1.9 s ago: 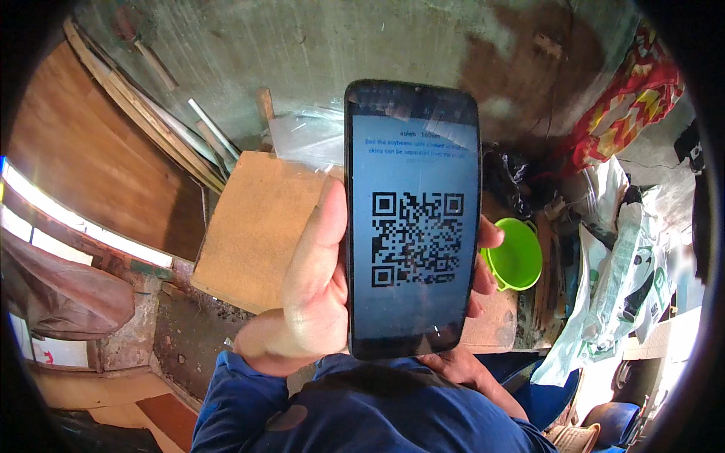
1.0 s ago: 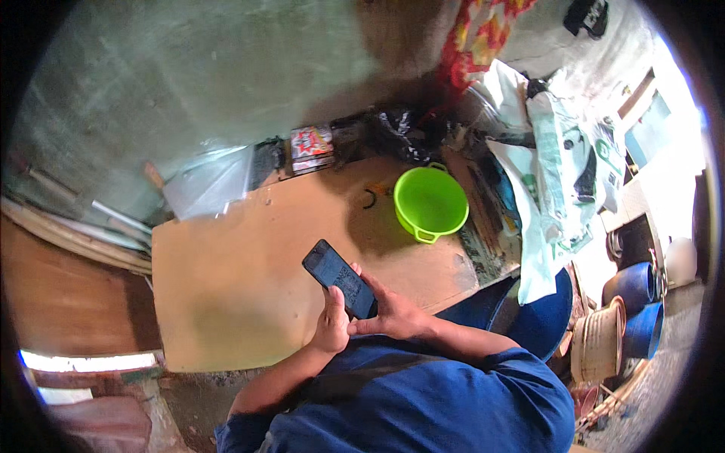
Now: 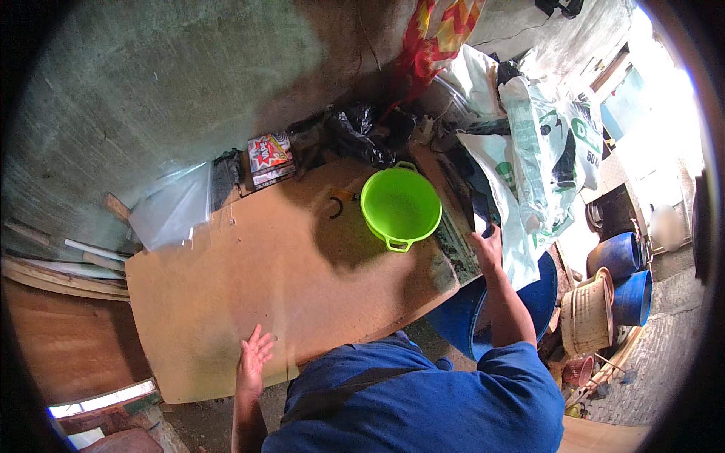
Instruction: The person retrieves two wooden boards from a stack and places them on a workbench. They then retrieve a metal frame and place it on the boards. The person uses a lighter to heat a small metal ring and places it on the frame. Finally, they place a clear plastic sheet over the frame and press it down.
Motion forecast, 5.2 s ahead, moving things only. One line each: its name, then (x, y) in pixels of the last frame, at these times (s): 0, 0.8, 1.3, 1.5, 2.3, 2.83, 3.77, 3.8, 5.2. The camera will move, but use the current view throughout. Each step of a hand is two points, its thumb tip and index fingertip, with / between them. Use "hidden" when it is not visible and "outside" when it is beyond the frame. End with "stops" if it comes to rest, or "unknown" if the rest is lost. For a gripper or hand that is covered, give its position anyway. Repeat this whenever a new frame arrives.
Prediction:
black smartphone: (480, 215) (488, 202) (488, 201) (490, 200) (490, 194) (487, 189) hidden hidden hidden
left hand: (240, 341)/(259, 327) (248, 356)/(265, 345) (246, 360)/(262, 350) (246, 361)/(262, 352) (241, 374)/(255, 366) (246, 383)/(258, 373) (247, 386)/(258, 371) stops
right hand: (473, 235)/(492, 224) (483, 218)/(496, 218) (482, 217)/(491, 215) (486, 216)/(498, 198) (493, 209)/(502, 195) (485, 214)/(486, 211) (426, 217)/(433, 215) (421, 218)/(427, 218) (333, 216)/(338, 198)

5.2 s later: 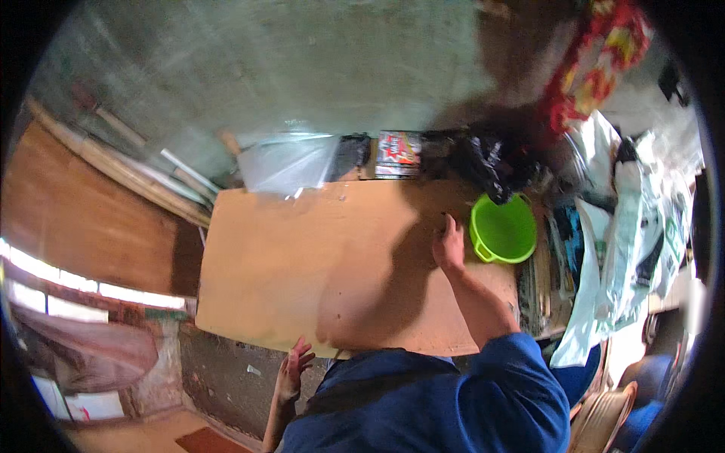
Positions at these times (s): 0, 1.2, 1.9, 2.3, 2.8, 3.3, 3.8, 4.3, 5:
plywood door: (96, 221) (96, 221) (96, 221) (96, 221) (96, 221) (95, 223) (104, 204) (113, 195) (217, 155)
left hand: (290, 349)/(301, 338) (360, 387)/(364, 380) (303, 436)/(310, 430) (261, 425)/(267, 422) (207, 408)/(212, 403) (160, 395)/(158, 388) (155, 386)/(156, 381) (142, 337)/(143, 331) (153, 272)/(157, 269)
right hand: (438, 230)/(449, 215) (390, 340)/(380, 342) (308, 405)/(308, 403) (251, 400)/(256, 396) (140, 325)/(130, 315) (87, 264)/(72, 254) (100, 246)/(90, 238) (109, 237)/(101, 233) (103, 238)/(95, 245)

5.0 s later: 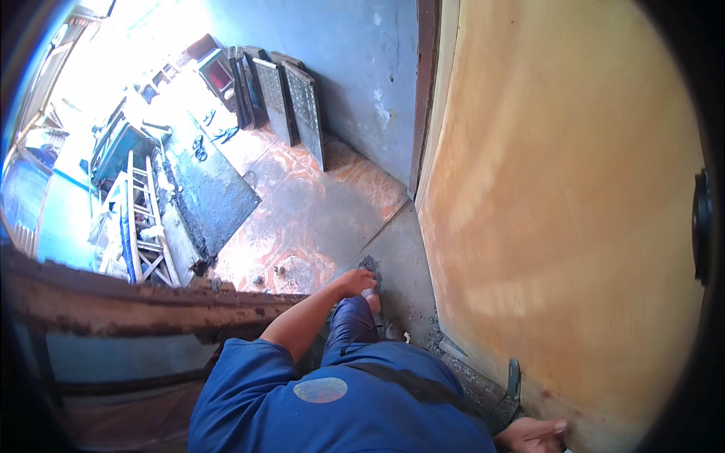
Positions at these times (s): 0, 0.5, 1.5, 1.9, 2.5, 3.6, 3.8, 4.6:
white-speckled wooden board: (304, 113) (304, 113) (305, 103) (308, 109) (283, 116) (234, 163) stops
left hand: (374, 285)/(376, 276) (329, 234)/(328, 238) (272, 196)/(273, 206) (274, 191)/(276, 202) (248, 145)/(234, 143) (208, 153)/(207, 151) stops
right hand: (576, 416)/outside (476, 143)/(490, 120) (315, 96)/(323, 84) (312, 95)/(320, 86) (291, 99)/(288, 94) (265, 78)/(268, 67) (273, 74)/(274, 65) (274, 84)/(273, 79)

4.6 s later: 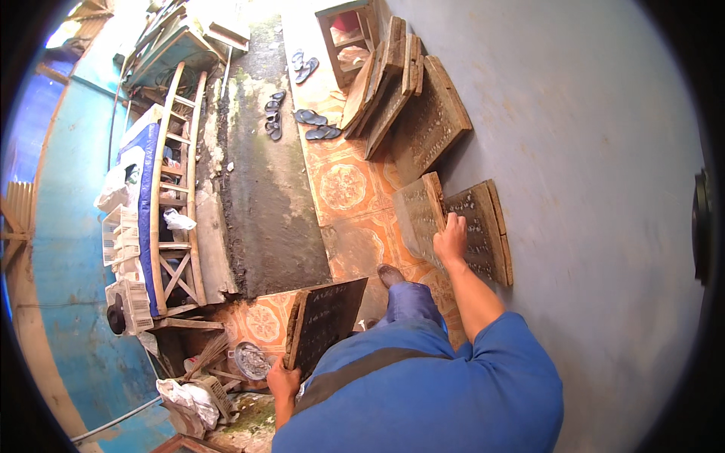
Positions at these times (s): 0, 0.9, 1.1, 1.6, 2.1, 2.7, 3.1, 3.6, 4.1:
white-speckled wooden board: (324, 323) (316, 336) (317, 337) (316, 339) (312, 363) (333, 410) (369, 440) (402, 451) (435, 441)
white-speckled wooden board: (421, 219) (447, 248) (446, 247) (435, 248) (433, 248) (384, 272) (327, 323) (313, 391) (335, 428)
white-speckled wooden board: (476, 236) (476, 236) (476, 225) (452, 220) (427, 213) (348, 255) (290, 332) (294, 414) (325, 451)
left hand: (296, 370)/(288, 356) (287, 378)/(282, 366) (288, 380)/(283, 369) (298, 383)/(288, 373) (312, 404)/(298, 402) (350, 438)/(342, 437) (389, 447)/(382, 448) outside (462, 440)/(463, 442)
right hand: (443, 234)/(449, 220) (477, 257)/(482, 244) (480, 256)/(485, 241) (463, 257)/(465, 239) (452, 247)/(449, 227) (385, 276)/(370, 263) (311, 339)/(298, 338) (285, 407)/(282, 412) (313, 450)/outside

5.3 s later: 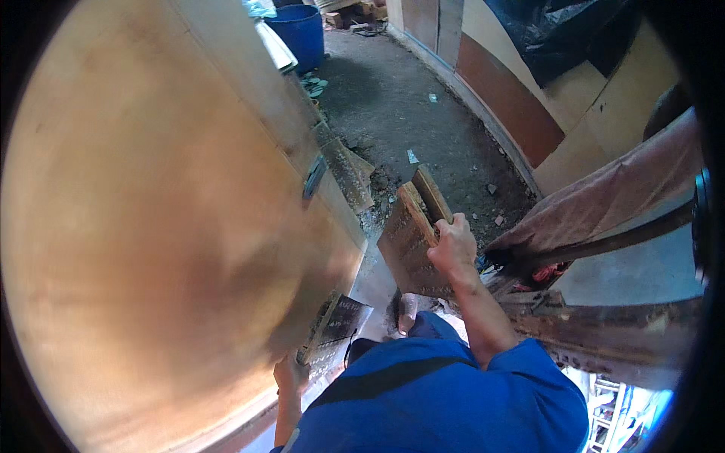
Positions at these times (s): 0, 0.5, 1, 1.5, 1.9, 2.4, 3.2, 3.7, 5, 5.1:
white-speckled wooden board: (334, 328) (348, 298) (351, 275) (385, 207) (396, 138) (376, 101) (371, 111) (376, 103) (364, 93) (358, 91)
white-speckled wooden board: (410, 243) (439, 186) (475, 143) (475, 93) (492, 96) (517, 123) (518, 178) (521, 183) (509, 128) (509, 124)
white-speckled wooden board: (433, 204) (429, 95) (429, 15) (473, 14) (502, 16) (524, 38) (555, 145) (559, 156) hidden hidden
left hand: (305, 364)/(300, 351) (323, 329)/(318, 318) (336, 300)/(329, 291) (365, 234)/(356, 221) (375, 155)/(366, 145) (356, 110)/(350, 104) (352, 108)/(346, 103) (355, 100)/(350, 97) (348, 100)/(341, 96) (345, 99)/(338, 95)
right hand: (437, 246)/(440, 227) (472, 183)/(476, 168) (509, 132)/(509, 118) (503, 96)/(499, 84) (522, 97)/(524, 90) (542, 119)/(554, 118) (538, 184)/(553, 188) (541, 190)/(554, 195) (534, 123)/(538, 117) (535, 116)/(538, 110)

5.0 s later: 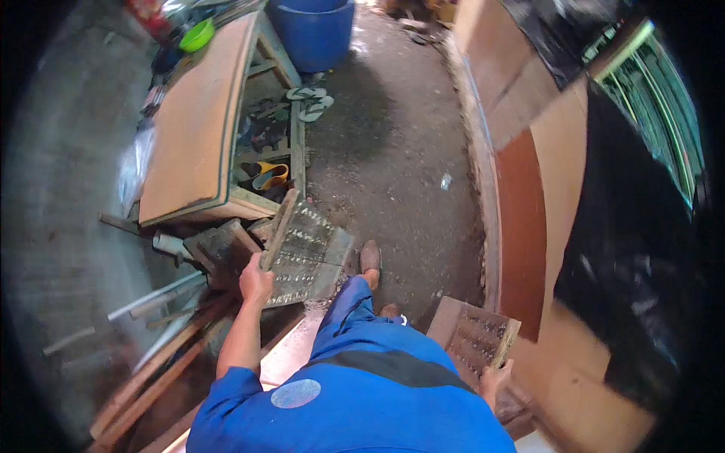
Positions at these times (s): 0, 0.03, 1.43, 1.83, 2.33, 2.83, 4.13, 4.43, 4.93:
white-speckled wooden board: (304, 251) (295, 251) (286, 310) (303, 344) (302, 350) (293, 335) (272, 82) (247, 83) (237, 94)
white-speckled wooden board: (470, 342) (469, 347) (328, 169) (276, 200) (259, 213) (249, 216) hidden hidden hidden
left hand: (274, 273)/(268, 257) (269, 273)/(264, 256) (295, 368)/(275, 360) (320, 387)/(299, 381) (327, 389)/(308, 386) (308, 373)/(293, 369) (216, 139)/(200, 143) (205, 194)/(198, 202) (217, 201)/(218, 213)
right hand: (493, 365)/(506, 358) (494, 373)/(506, 366) (335, 161)/(323, 160) (283, 193)/(268, 197) (255, 202)/(241, 208) (259, 203)/(233, 211) (368, 64)/(347, 80) (322, 43)/(320, 45) (296, 44)/(295, 46)

